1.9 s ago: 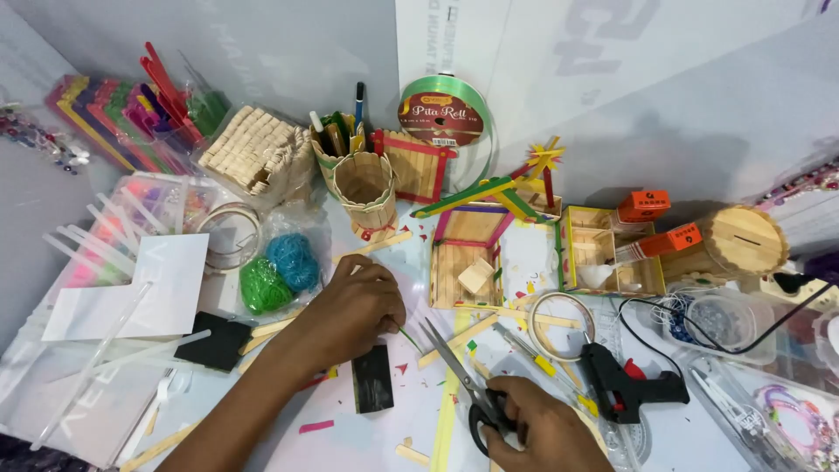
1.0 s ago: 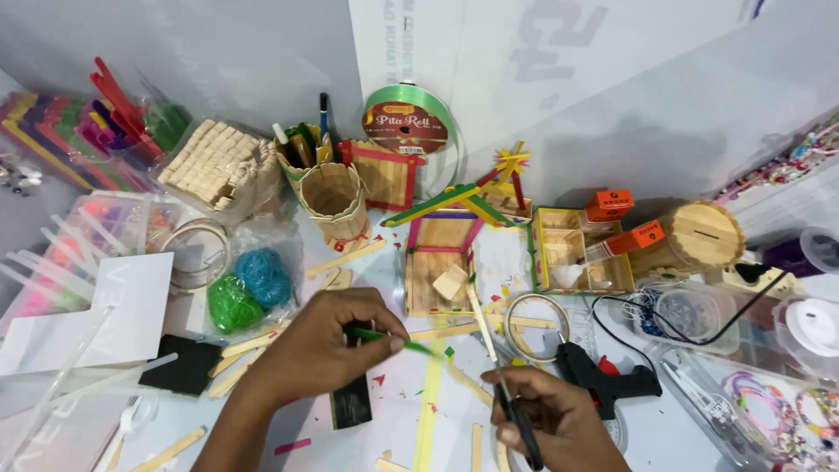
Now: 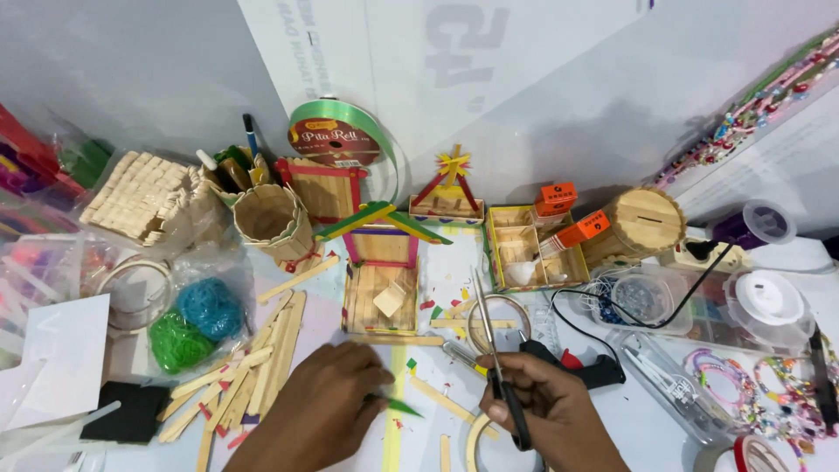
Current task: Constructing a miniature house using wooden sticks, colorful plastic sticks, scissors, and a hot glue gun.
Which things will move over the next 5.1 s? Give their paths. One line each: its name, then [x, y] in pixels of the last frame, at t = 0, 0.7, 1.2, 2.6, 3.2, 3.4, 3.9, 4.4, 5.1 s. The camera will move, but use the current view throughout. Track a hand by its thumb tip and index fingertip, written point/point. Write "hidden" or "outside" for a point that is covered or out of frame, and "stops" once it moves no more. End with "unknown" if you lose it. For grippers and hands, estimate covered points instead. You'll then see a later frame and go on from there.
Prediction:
black-handled scissors: [499, 372] [530, 363] [524, 365] [500, 375] [477, 386] stops
small green leaf-shaped stick piece: hidden hidden hidden [458, 320] [450, 336] stops
left hand: [383, 401]/[391, 386] [424, 318]/[434, 322] [427, 313]/[436, 319] [450, 316]/[456, 283] [441, 334]/[430, 289] [436, 334]/[424, 286] [448, 331]/[425, 289] [446, 324]/[422, 295] [443, 323]/[420, 292]
right hand: [487, 400]/[480, 360] [516, 392]/[507, 352] [510, 395]/[503, 355] [489, 403]/[479, 367] [473, 419]/[467, 376] [471, 419]/[463, 378] stops

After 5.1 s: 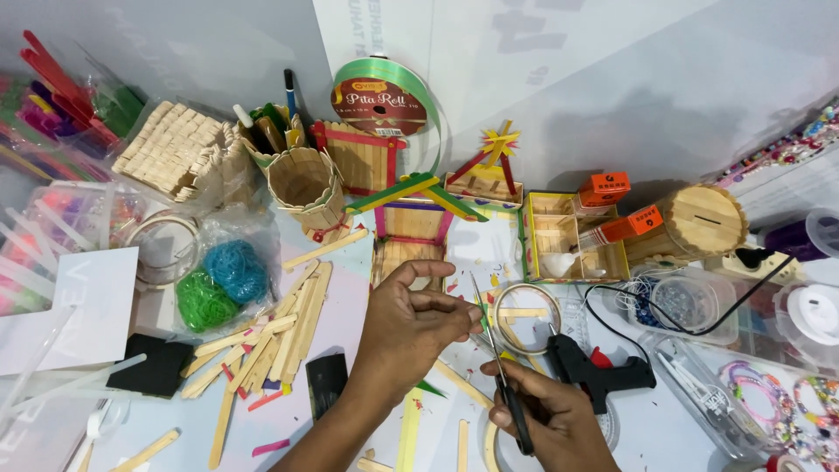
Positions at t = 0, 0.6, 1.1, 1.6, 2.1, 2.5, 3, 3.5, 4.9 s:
black-handled scissors: [502, 370] [504, 373] [500, 372] [499, 373] [518, 362] [517, 360] [487, 387] [422, 445] [433, 450]
small green leaf-shaped stick piece: [484, 319] [489, 327] [484, 330] [482, 332] [480, 319] [488, 320] [476, 306] [460, 296] [413, 290]
left hand: [481, 310]/[456, 275] [482, 326]/[461, 286] [478, 324]/[456, 286] [469, 328]/[456, 289] [471, 316]/[481, 300] [479, 319]/[484, 307] [464, 305]/[467, 297] [448, 305]/[454, 294] [404, 300]/[399, 286]
right hand: [490, 409]/[483, 371] [493, 403]/[485, 372] [490, 405]/[483, 372] [488, 409]/[480, 374] [504, 394]/[503, 357] [497, 391]/[496, 354] [473, 427]/[472, 374] [453, 462]/[433, 443] [468, 234]/[468, 230]

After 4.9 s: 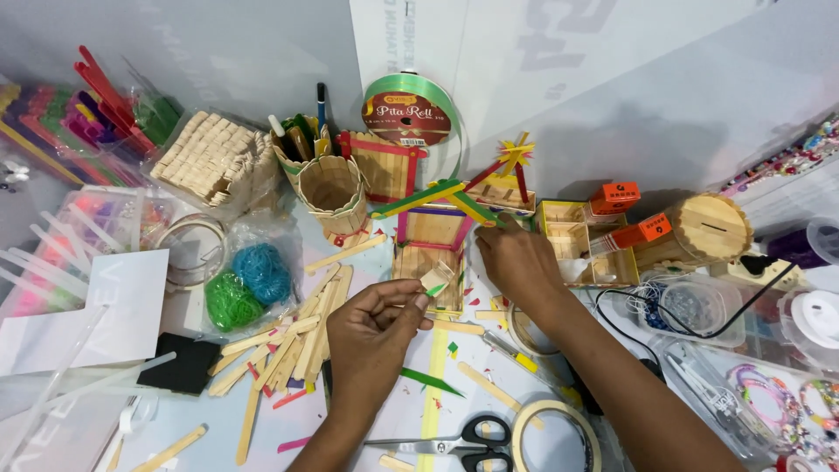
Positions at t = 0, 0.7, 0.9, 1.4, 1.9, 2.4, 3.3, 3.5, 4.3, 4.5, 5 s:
small green leaf-shaped stick piece: [435, 290] [442, 294] [441, 294] [442, 295] [487, 338] [497, 341] stops
tiny green stick sliver: hidden hidden hidden hidden [504, 294] [507, 333] [504, 335] [498, 337] [495, 340] [495, 339] [505, 341]
left hand: [426, 299]/[422, 286] [433, 303]/[428, 290] [433, 303]/[430, 291] [434, 303]/[430, 291] [477, 341]/[480, 328] [488, 346]/[485, 332] [491, 347]/[486, 328] stops
right hand: [482, 239]/[481, 235] [499, 242]/[490, 246] [491, 249]/[487, 253] [491, 257]/[501, 268] [518, 303]/[506, 296] [516, 337]/[508, 329] [512, 329]/[496, 326] [503, 342]/[497, 335] [500, 343]/[492, 340] [500, 342]/[493, 337] [511, 332]/[500, 338]

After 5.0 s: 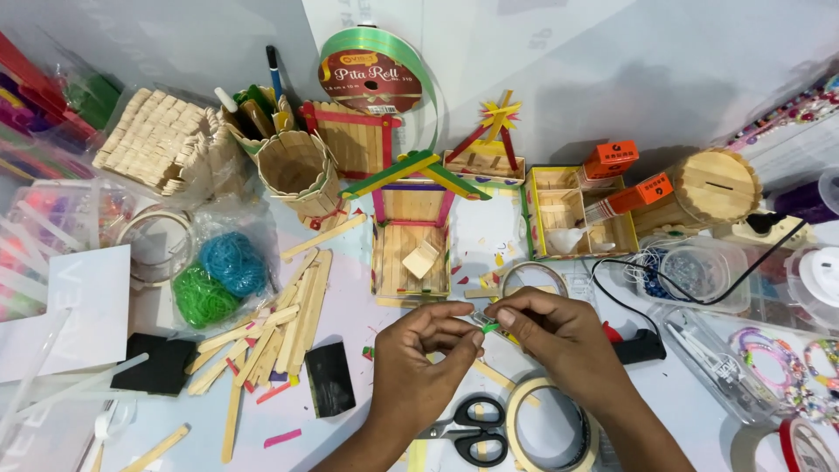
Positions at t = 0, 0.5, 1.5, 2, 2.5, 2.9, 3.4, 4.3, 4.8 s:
small green leaf-shaped stick piece: [488, 328] [486, 330] [455, 306] [461, 313] [481, 324] [495, 330] [504, 336] [491, 327] [470, 316]
black hot glue gun: [627, 349] [627, 349] [627, 349] [591, 349] [592, 348] [596, 384] [563, 386] [588, 380] [597, 358]
left hand: [481, 335]/[473, 310] [482, 338]/[474, 309] [445, 313]/[435, 291] [452, 321]/[446, 295] [470, 330]/[465, 303] [485, 334]/[477, 307] [492, 343]/[482, 305] [478, 332]/[464, 292] [455, 322]/[441, 285]
right hand: [499, 313]/[489, 319] [490, 323]/[485, 324] [469, 334]/[463, 331] [646, 379]/[606, 324] [631, 369]/[592, 322] [614, 376]/[584, 350] [598, 383]/[553, 349] [617, 373]/[584, 347] [657, 372]/[597, 322]

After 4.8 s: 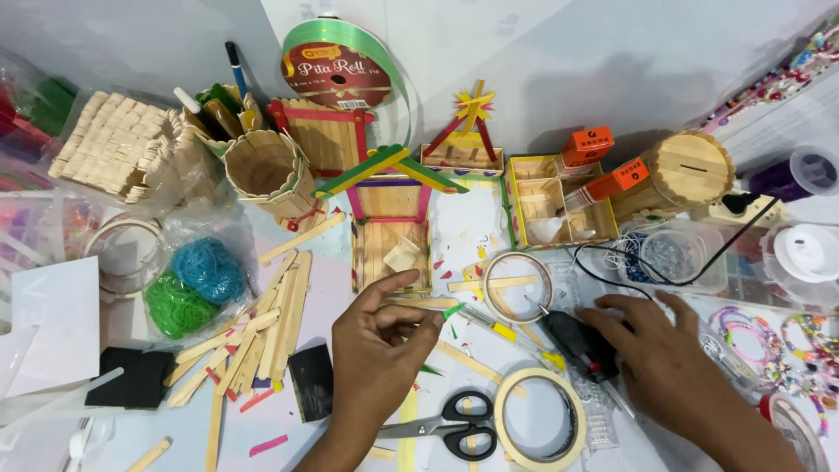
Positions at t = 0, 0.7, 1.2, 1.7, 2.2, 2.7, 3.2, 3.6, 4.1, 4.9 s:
small green leaf-shaped stick piece: [452, 311] [433, 305] [434, 304] [440, 306] [454, 315] [457, 318] [453, 320] [454, 321] [455, 314] [442, 306]
tiny green stick sliver: hidden hidden hidden [480, 331] [480, 312] [456, 311] [453, 315] [452, 316] [456, 311] [445, 303]
left hand: [437, 318]/[422, 282] [420, 311]/[407, 284] [421, 313]/[405, 275] [427, 314]/[408, 272] [441, 322]/[437, 305] [446, 325]/[431, 283] [446, 323]/[430, 283] [448, 324]/[434, 284] [445, 320]/[431, 287] [435, 311]/[412, 272]
right hand: [641, 356]/[581, 310] [459, 318]/[445, 325] [451, 331]/[455, 332] [485, 334]/[487, 334] [489, 317]/[482, 313] [464, 307]/[448, 308] [459, 312]/[443, 311] [458, 311]/[438, 310] [458, 293]/[447, 292] [453, 302]/[451, 305]

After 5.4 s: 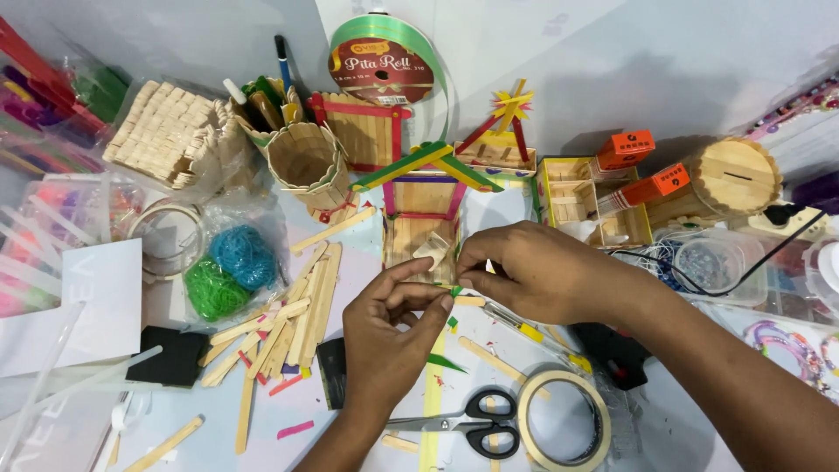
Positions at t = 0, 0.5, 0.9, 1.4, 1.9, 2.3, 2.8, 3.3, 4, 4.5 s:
long green craft stick with pointed end: [443, 362] [443, 362] [443, 362] [443, 362] [443, 362] [443, 362] [419, 341] [421, 347] [427, 361] [434, 372]
small green leaf-shaped stick piece: [455, 291] [391, 259] [301, 237] [300, 236] [308, 237] [309, 234] [312, 237] [375, 259] [411, 324] [427, 312]
tiny green stick sliver: [458, 288] [393, 256] [302, 235] [301, 234] [309, 237] [310, 234] [313, 237] hidden hidden hidden
left hand: [450, 298]/[433, 263] [387, 271]/[354, 232] [295, 253]/[256, 223] [296, 253]/[257, 222] [303, 252]/[264, 224] [304, 252]/[266, 222] [309, 253]/[271, 224] [371, 271]/[347, 235] [398, 335]/[399, 310] [422, 324]/[406, 284]
right hand: [466, 283]/[462, 285] [457, 254]/[447, 250] [479, 323]/[471, 316] [455, 330]/[452, 329] [475, 327]/[468, 330] [478, 324]/[471, 323] [450, 352]/[461, 352] [461, 354]/[463, 353] [449, 369]/[455, 363] [461, 353]/[456, 326]

